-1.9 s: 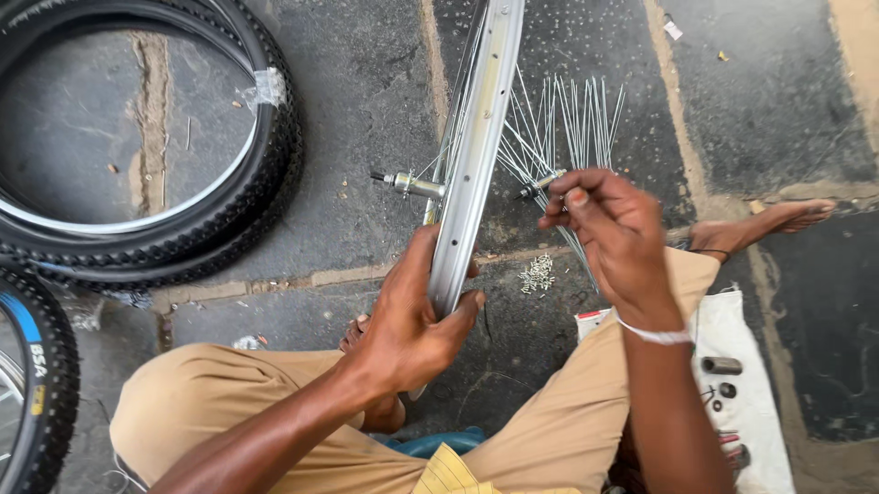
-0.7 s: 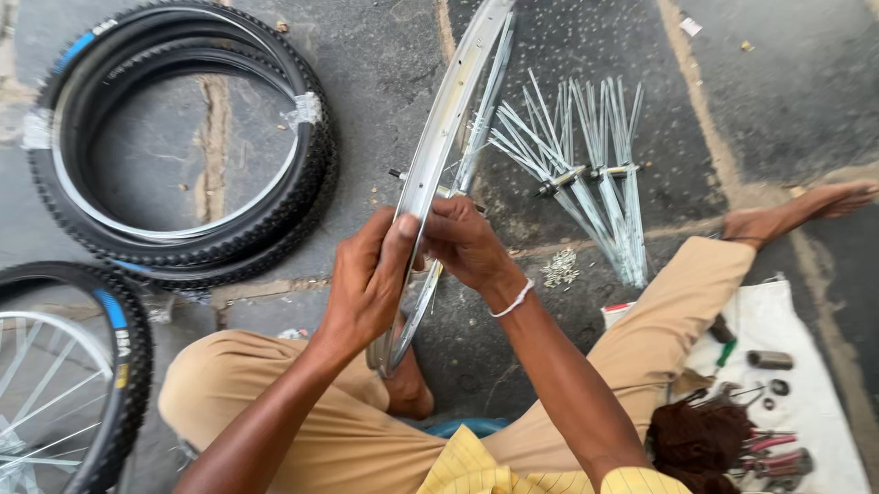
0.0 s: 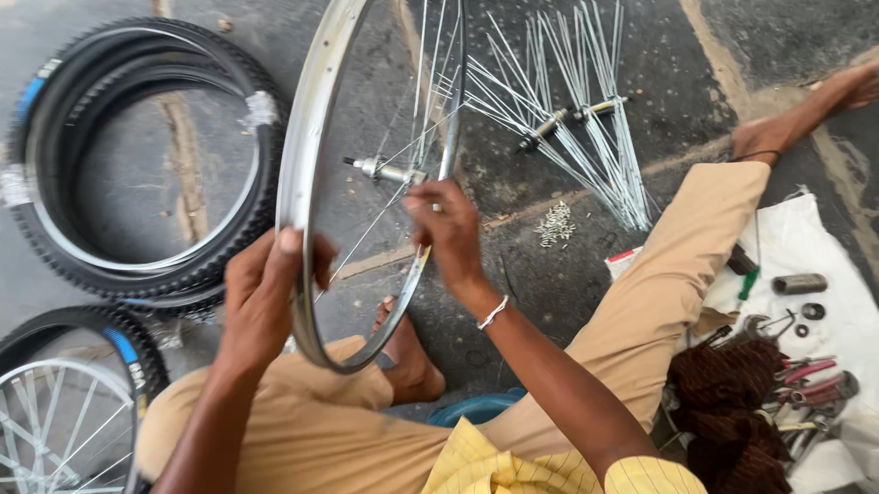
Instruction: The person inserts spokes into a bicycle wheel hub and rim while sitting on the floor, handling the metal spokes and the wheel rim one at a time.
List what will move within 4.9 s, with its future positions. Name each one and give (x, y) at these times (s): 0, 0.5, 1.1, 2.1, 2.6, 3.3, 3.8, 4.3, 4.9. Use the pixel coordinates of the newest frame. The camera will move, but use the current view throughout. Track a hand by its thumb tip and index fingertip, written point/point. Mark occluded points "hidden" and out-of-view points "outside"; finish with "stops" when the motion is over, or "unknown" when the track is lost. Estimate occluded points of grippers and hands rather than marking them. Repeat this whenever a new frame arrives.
silver bicycle wheel rim with hub and spokes: (380, 169) (379, 197) (393, 223) (379, 211) (365, 190) (390, 168) (396, 176) (390, 166) (370, 143)
left hand: (287, 232)/(327, 253) (223, 320)/(263, 334) (229, 397)/(247, 380) (228, 353)/(263, 354) (249, 322)/(290, 340) (295, 257)/(307, 219) (294, 246)/(304, 209) (384, 306)/(329, 237) (404, 199)/(365, 186)
right hand: (411, 203)/(411, 199) (475, 189)/(479, 180) (482, 177)/(479, 171) (499, 99)/(501, 91) (476, 63)/(483, 49) (317, 266)/(302, 240) (316, 249)/(286, 243) (339, 200)/(312, 169) (600, 229)/(608, 225)

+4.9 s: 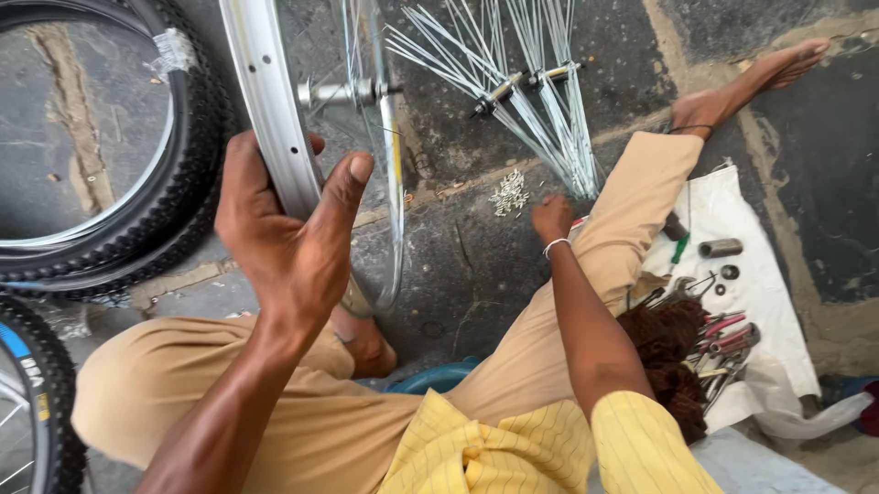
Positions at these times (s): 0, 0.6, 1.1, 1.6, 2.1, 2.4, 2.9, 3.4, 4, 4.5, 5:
silver bicycle wheel rim with hub and spokes: (323, 96) (304, 125) (329, 138) (323, 146) (301, 153) (313, 142) (292, 144) (281, 140) (303, 135) (325, 101) (322, 90)
small metal spoke nipple: hidden hidden (379, 143) (323, 178) hidden hidden hidden hidden hidden hidden hidden
left hand: (367, 163)/(317, 149) (373, 190)/(358, 170) (401, 186)/(372, 164) (395, 190)/(359, 163) (400, 192)/(364, 159) (391, 198)/(371, 157) (332, 190)/(321, 144) (180, 220)/(176, 203) (187, 217)/(186, 195) (170, 221)/(173, 187) (139, 236)/(131, 206)
right hand: (540, 200)/(546, 196) (529, 192)/(537, 185) (399, 146)/(382, 130) (339, 174)/(299, 141) (342, 172)/(311, 142) (350, 182)/(347, 162) (293, 139)/(308, 105) outside outside outside outside

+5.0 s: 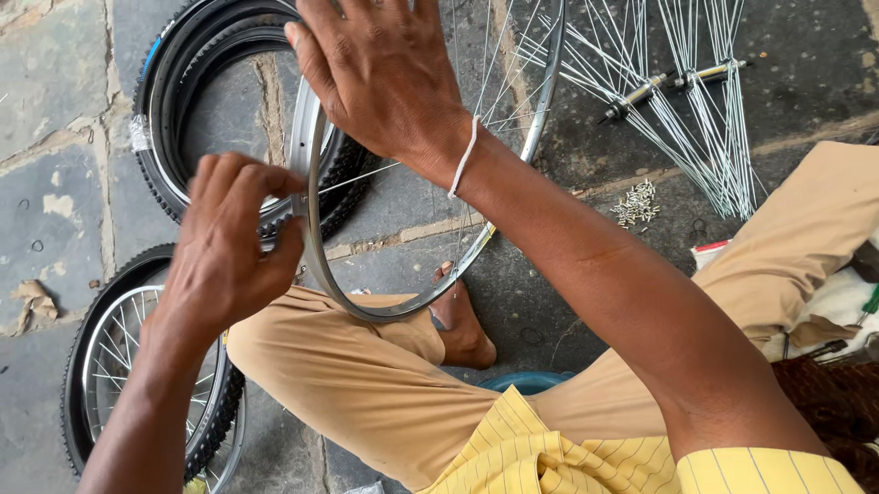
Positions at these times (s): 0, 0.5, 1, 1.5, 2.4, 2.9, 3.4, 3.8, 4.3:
silver bicycle wheel rim with hub and spokes: (433, 103) (437, 107) (436, 106) (439, 111) (431, 108) (430, 138) (436, 126) (429, 119) (446, 137)
left hand: (289, 216)/(285, 193) (298, 211)/(294, 192) (290, 212)/(292, 193) (293, 213)/(296, 193) (303, 210)/(304, 195) (418, 170)/(405, 161) (349, 108)/(381, 125) (349, 89)/(366, 57) (470, 246)/(426, 193)
right hand: (297, 34)/outside (307, 36)/(311, 15) (302, 37)/(304, 15) (301, 38)/(304, 15) (303, 42)/(302, 19) outside/(394, 17) outside outside (482, 209)/(478, 210)

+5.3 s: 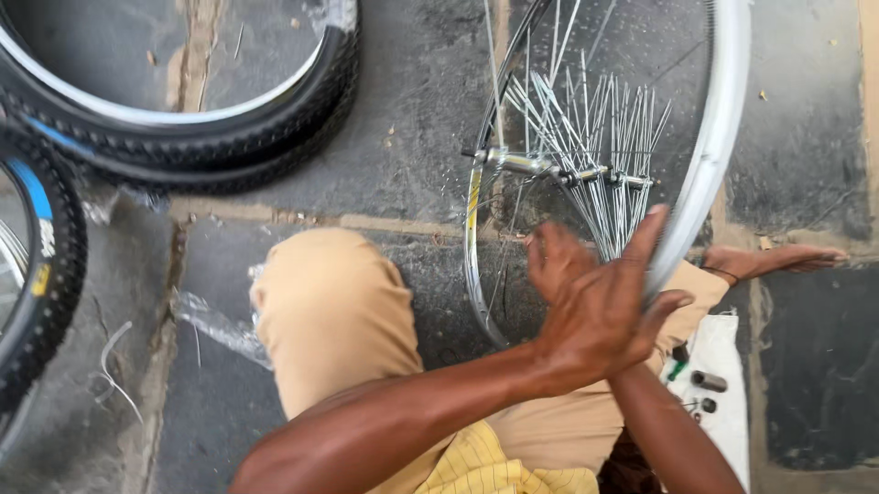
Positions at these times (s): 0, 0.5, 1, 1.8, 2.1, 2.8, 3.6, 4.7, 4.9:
silver bicycle wheel rim with hub and spokes: (591, 165) (594, 141) (596, 133) (550, 109) (570, 111) (566, 114) (546, 135) (563, 140) (553, 132)
left hand: (684, 301)/(646, 204) (699, 282)/(664, 179) (708, 283)/(669, 179) (579, 151)/(569, 74) (582, 178)/(565, 124) (547, 178)/(549, 104) (557, 218)/(545, 165) (583, 213)/(578, 158) (574, 210)/(561, 157)
right hand: (529, 239)/(538, 233) (539, 188)/(533, 171) (537, 241)/(536, 229) (556, 142)/(536, 143) (560, 136)/(539, 133) (551, 252)/(563, 245) (546, 255)/(550, 256) (578, 161)/(585, 141) (592, 131)/(593, 134)

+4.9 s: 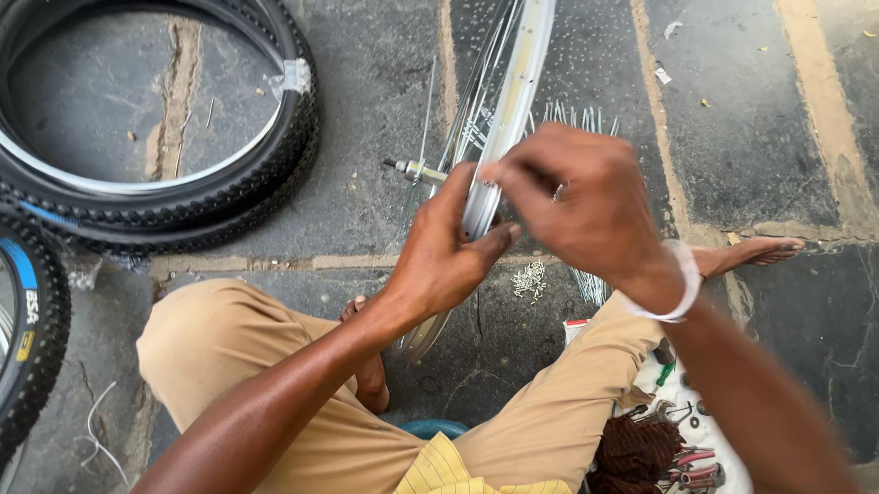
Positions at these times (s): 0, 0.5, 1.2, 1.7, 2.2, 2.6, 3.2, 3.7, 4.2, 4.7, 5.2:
silver bicycle wheel rim with hub and spokes: (481, 167) (485, 157) (481, 158) (496, 172) (475, 155) (465, 152) (486, 169) (491, 183) (496, 188) (488, 196) (476, 203)
small metal spoke nipple: hidden hidden hidden hidden hidden hidden hidden hidden (539, 218) (507, 213) hidden
left hand: (509, 233)/(494, 189) (511, 228)/(488, 181) (509, 226)/(487, 175) (511, 250)/(457, 155) (503, 231)/(484, 174) (494, 223)/(477, 165) (490, 238)/(479, 170) (511, 256)/(489, 196) (521, 262)/(504, 195) (527, 265)/(511, 194) (531, 249)/(520, 181)
right hand: (509, 164)/(514, 167) (497, 182)/(465, 156) (489, 188)/(466, 143) (543, 134)/(490, 136) (470, 185)/(472, 170) (458, 185)/(462, 188) (537, 298)/(541, 296) (518, 319)/(528, 321) (554, 215)/(555, 195) (519, 216)/(513, 176) (513, 201)/(531, 197)

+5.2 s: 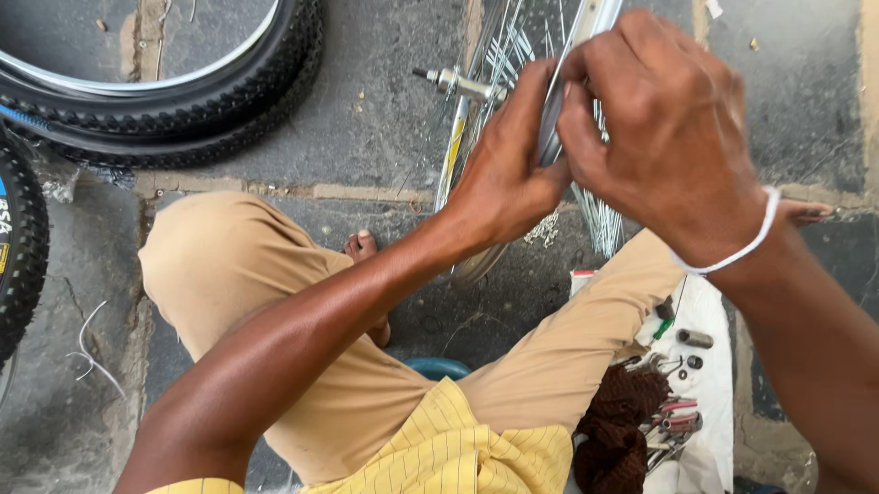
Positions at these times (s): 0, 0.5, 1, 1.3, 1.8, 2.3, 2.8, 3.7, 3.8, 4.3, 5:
silver bicycle wheel rim with hub and spokes: (522, 89) (528, 105) (467, 121) (468, 119) (515, 82) (497, 50) (493, 39) (479, 39) (478, 40) (478, 41) (485, 38)
left hand: (576, 150)/(576, 62) (533, 124)/(534, 130) (513, 159)/(511, 175) (510, 163)/(507, 175) (475, 106)/(465, 131) (434, 57)/(425, 41) (399, 70)/(393, 49) (379, 67)/(370, 40) (380, 66)/(371, 39) (376, 76)/(370, 45) (389, 76)/(382, 44)
right hand: (568, 83)/(590, 79) (439, 273)/(428, 286) (411, 281)/(402, 285) (412, 280)/(403, 284) (489, 248)/(487, 248) (439, 73)/(409, 67) (403, 98)/(395, 67) (382, 99)/(365, 66) (370, 93)/(356, 69) (382, 76)/(371, 20) (387, 102)/(381, 72)

